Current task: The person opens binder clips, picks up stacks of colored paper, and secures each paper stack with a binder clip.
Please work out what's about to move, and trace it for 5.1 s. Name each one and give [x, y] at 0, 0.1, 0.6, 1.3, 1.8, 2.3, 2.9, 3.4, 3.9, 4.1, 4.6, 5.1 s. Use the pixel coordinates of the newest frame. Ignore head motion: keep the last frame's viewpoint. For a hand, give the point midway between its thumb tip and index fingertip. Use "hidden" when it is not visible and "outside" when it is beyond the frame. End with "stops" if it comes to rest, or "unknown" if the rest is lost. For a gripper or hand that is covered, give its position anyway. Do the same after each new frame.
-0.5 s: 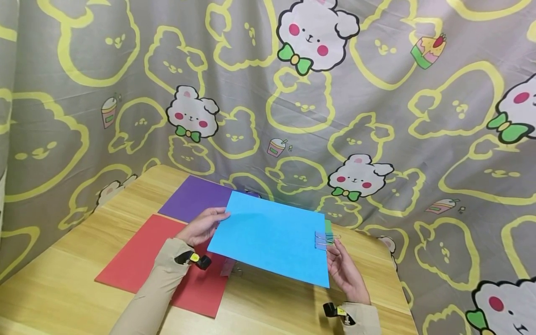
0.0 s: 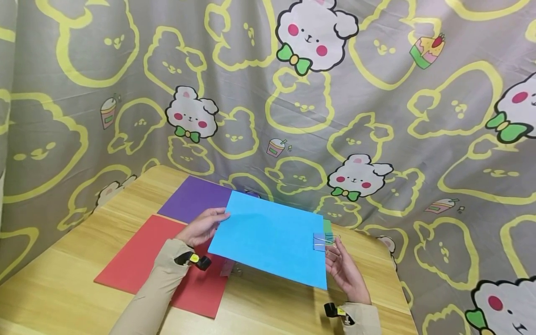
blue paper stack: [271, 236] [271, 236] [270, 235] [270, 236] [270, 235] [270, 235] [271, 236] [273, 235] [273, 235] [272, 235] [272, 236] [283, 232]
purple binder clip: [321, 242] [320, 242] [318, 244] [320, 243] [319, 242] [319, 241] [321, 241] [322, 240] [323, 238] [323, 238] [323, 238] [334, 237]
left hand: [226, 212] [226, 212] [225, 212] [225, 211] [224, 210] [224, 210] [226, 211] [226, 210] [226, 210] [226, 210] [226, 210] [236, 220]
right hand: [332, 245] [332, 245] [329, 244] [331, 242] [330, 243] [331, 244] [322, 246] [319, 246] [321, 245] [321, 244] [317, 244] [327, 243]

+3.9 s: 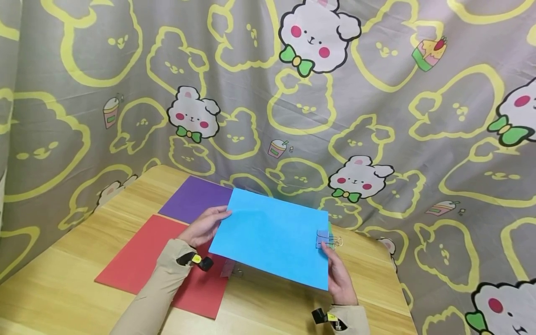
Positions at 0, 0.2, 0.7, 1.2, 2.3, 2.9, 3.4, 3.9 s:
blue paper stack: [274, 235] [273, 236] [274, 237] [284, 232] [301, 268] [294, 288] [285, 293] hidden
purple binder clip: [324, 239] [324, 239] [324, 239] [335, 238] [353, 267] [344, 286] [336, 296] hidden
left hand: [227, 210] [227, 210] [228, 210] [238, 220] [244, 279] [238, 301] [229, 313] unknown
right hand: [323, 246] [322, 245] [318, 245] [328, 245] [347, 275] [337, 295] [329, 313] unknown

